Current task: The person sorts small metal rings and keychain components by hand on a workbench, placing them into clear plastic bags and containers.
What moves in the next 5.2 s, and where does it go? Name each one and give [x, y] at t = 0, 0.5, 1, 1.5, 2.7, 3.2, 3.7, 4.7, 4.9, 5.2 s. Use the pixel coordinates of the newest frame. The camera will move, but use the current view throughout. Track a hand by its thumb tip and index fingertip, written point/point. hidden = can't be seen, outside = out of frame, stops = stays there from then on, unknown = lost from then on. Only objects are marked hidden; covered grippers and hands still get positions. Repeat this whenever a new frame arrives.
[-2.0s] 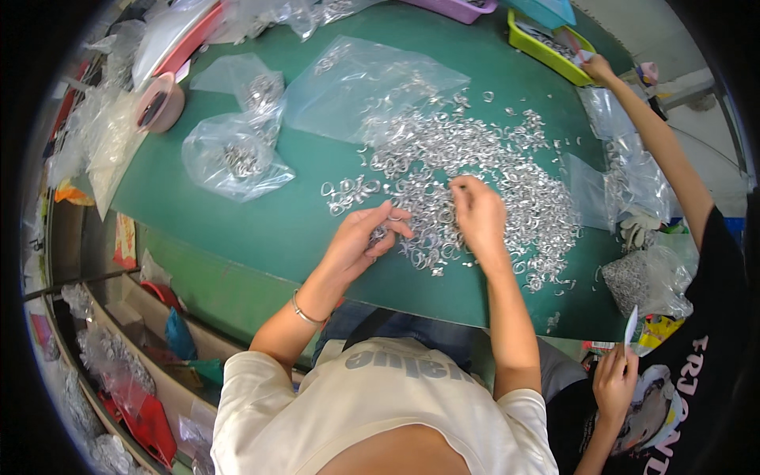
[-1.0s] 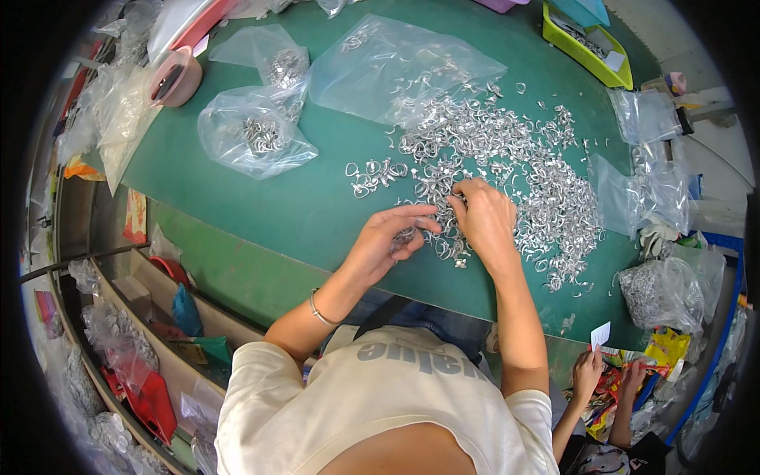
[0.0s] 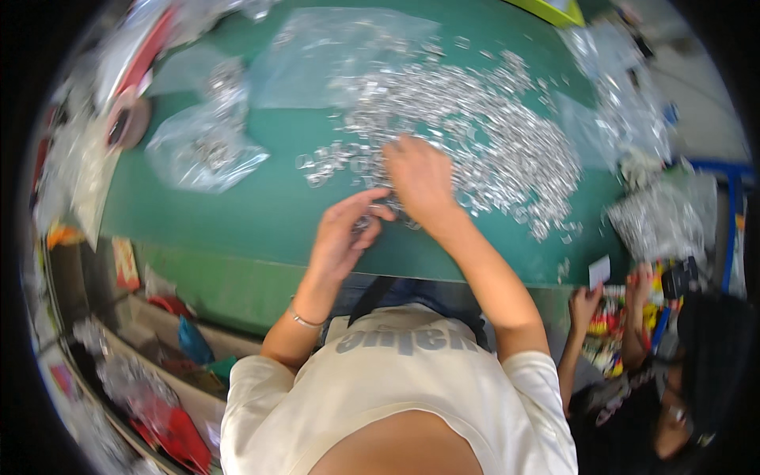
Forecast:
handful of silver metal rings: [360, 224] [352, 213] [388, 223] [402, 235] [401, 242] [399, 243] stops
left hand: [365, 199]/[383, 191] [346, 190]/[364, 172] [374, 202]/[403, 184] [407, 226]/[418, 198] [403, 223]/[420, 205] [403, 225]/[420, 206] [403, 225]/[421, 206] [392, 221]/[409, 203] [392, 221]/[409, 203] [398, 225]/[415, 206]
right hand: [390, 164]/[392, 156] [432, 154]/[424, 149] [484, 198]/[489, 187] [466, 195]/[470, 186] [491, 181]/[498, 182] [491, 188]/[500, 184] [509, 185]/[508, 185] [527, 173]/[519, 174] [520, 176]/[507, 180] [489, 187]/[494, 180]

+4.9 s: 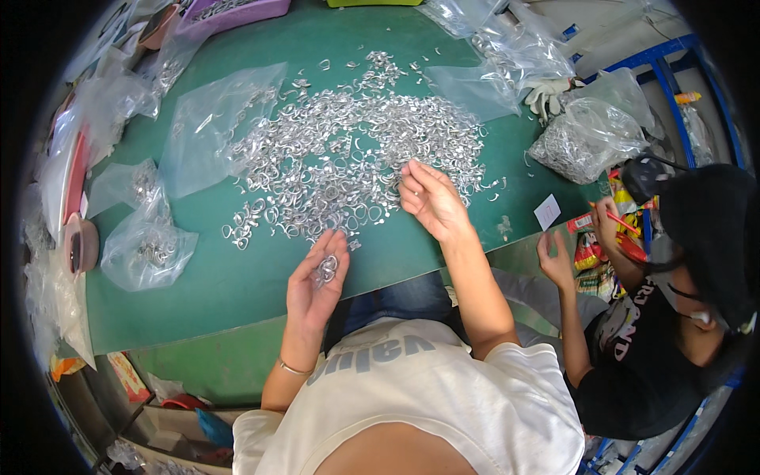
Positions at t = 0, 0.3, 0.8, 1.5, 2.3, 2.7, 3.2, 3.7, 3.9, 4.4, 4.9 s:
handful of silver metal rings: [325, 270] [329, 271] [331, 272] [332, 272] [337, 270] [335, 271] [337, 269] [356, 227] [353, 203] [346, 211] [348, 210]
red pen: [622, 222] [622, 222] [622, 222] [622, 222] [622, 222] [622, 222] [622, 222] [622, 222] [622, 222] outside outside
left hand: [317, 253]/[329, 231] [323, 254]/[335, 231] [328, 254]/[339, 231] [329, 252]/[341, 231] [335, 252]/[345, 230] [333, 252]/[344, 230] [336, 249]/[347, 229] [359, 207]/[374, 193] [356, 183]/[371, 171] [345, 192]/[364, 181] [346, 190]/[366, 180]
right hand: [415, 163]/[405, 172] [396, 185]/[398, 177] [382, 171]/[385, 169] [404, 163]/[399, 165] [398, 158]/[393, 162] [413, 158]/[401, 158] [393, 170]/[392, 166] [436, 80]/[430, 87] [440, 23]/[437, 22] outside outside

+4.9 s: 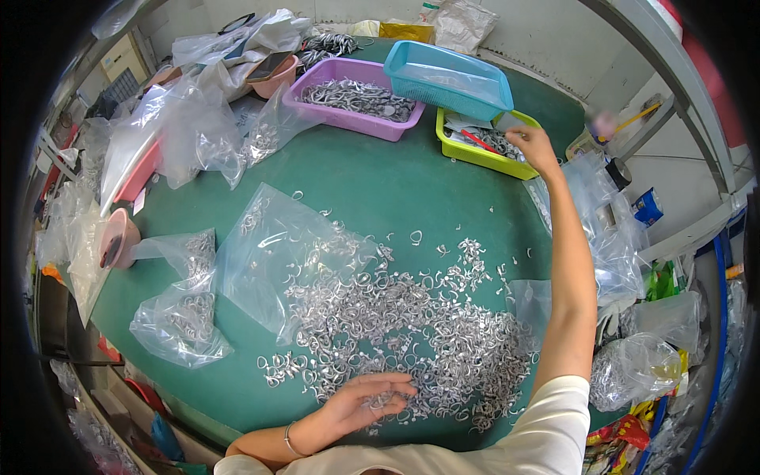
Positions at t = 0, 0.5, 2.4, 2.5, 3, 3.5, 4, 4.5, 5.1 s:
handful of silver metal rings: [379, 400] [402, 387] [346, 300] [347, 305] [280, 264] [271, 266] stops
left hand: [384, 384]/[406, 377] [389, 362]/[418, 361] [294, 417]/[279, 399] [295, 418]/[280, 401] [294, 420]/[291, 406] [332, 390]/[338, 381] [309, 379]/[309, 367] [307, 383]/[311, 369] [323, 387]/[329, 381]
right hand: [504, 135]/[503, 129] [446, 309]/[429, 321] [354, 287]/[327, 273] [358, 289]/[327, 278] [310, 261]/[309, 245] [393, 389]/[393, 386] [443, 379]/[445, 368] [437, 378]/[439, 371] [422, 380]/[421, 376]

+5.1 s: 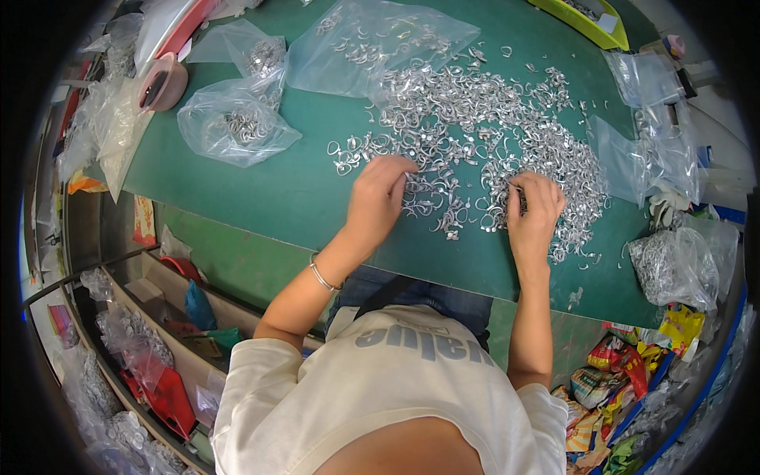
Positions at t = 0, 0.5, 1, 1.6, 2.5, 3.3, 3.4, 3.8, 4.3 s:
left hand: [404, 179]/[415, 169] [390, 174]/[396, 174] [408, 185]/[401, 171] [396, 181]/[391, 172] [389, 179]/[389, 171] [387, 177]/[391, 168] [389, 182]/[394, 167] [379, 204]/[371, 191] [368, 184]/[368, 183]
right hand: [510, 188]/[512, 181] [454, 185]/[462, 179] [478, 176]/[473, 169] [500, 167]/[500, 168] [450, 173]/[454, 163] [483, 158]/[477, 158] [458, 173]/[459, 166] [466, 160]/[466, 165] [437, 168]/[443, 164]

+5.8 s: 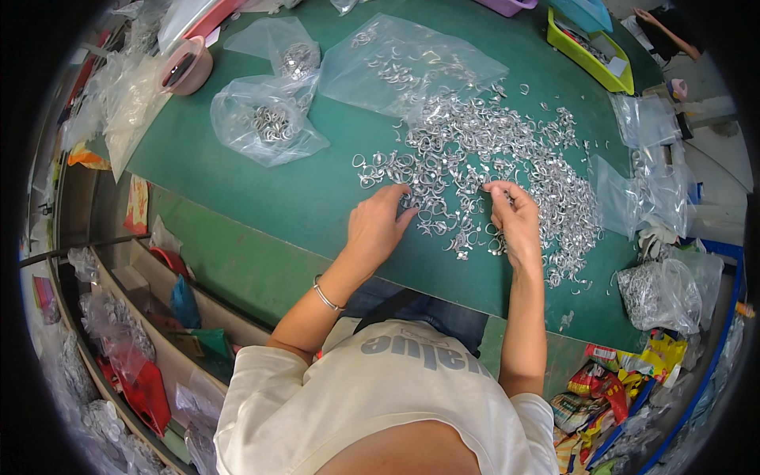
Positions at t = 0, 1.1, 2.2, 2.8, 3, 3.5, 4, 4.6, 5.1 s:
small silver ring piece: hidden hidden hidden hidden [421, 195] [430, 198] [276, 127] hidden hidden
left hand: [414, 208]/[407, 193] [403, 197]/[395, 186] [394, 193]/[404, 186] [402, 192]/[413, 190] [422, 204]/[422, 191] [423, 202]/[420, 200] [294, 139]/[289, 129] [406, 186]/[406, 176] [404, 182]/[403, 176]
right hand: [492, 190]/[483, 188] [472, 201]/[476, 193] [452, 178]/[456, 181] [456, 163]/[459, 167] [445, 189]/[445, 190] [437, 208]/[435, 202] [476, 185]/[464, 194] [452, 176]/[455, 164] [461, 169]/[466, 167]

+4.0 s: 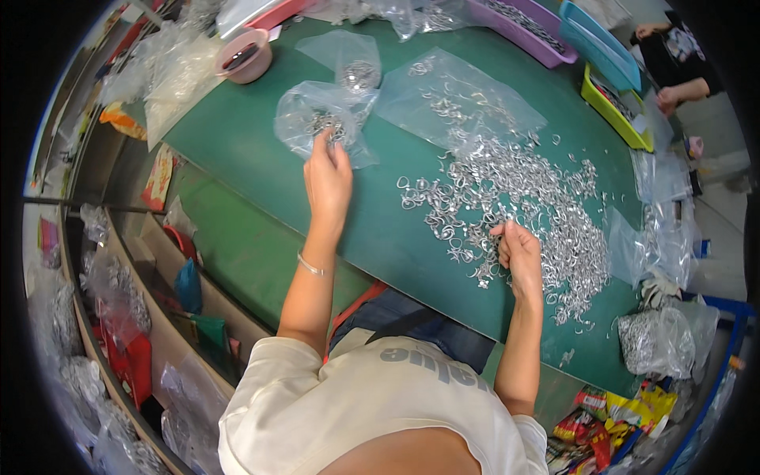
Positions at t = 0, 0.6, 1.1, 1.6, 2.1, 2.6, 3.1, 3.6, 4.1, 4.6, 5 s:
left hand: [347, 150]/[342, 139] [440, 213]/[441, 204] [440, 209]/[440, 203] [446, 216]/[453, 210] [450, 191]/[459, 182] [469, 194]/[477, 181] [433, 218]/[456, 210] [455, 229]/[468, 220] [504, 223]/[508, 211] [506, 205]/[508, 206] [509, 216]/[507, 213]
right hand: [504, 222]/[491, 229] [482, 210]/[486, 200] [492, 205]/[496, 205] [516, 229]/[520, 229] [494, 189]/[500, 179] [521, 202]/[527, 195] [529, 243]/[534, 233] [530, 261]/[535, 263] [538, 218]/[547, 216] [580, 245]/[575, 245] [550, 256]/[551, 254]

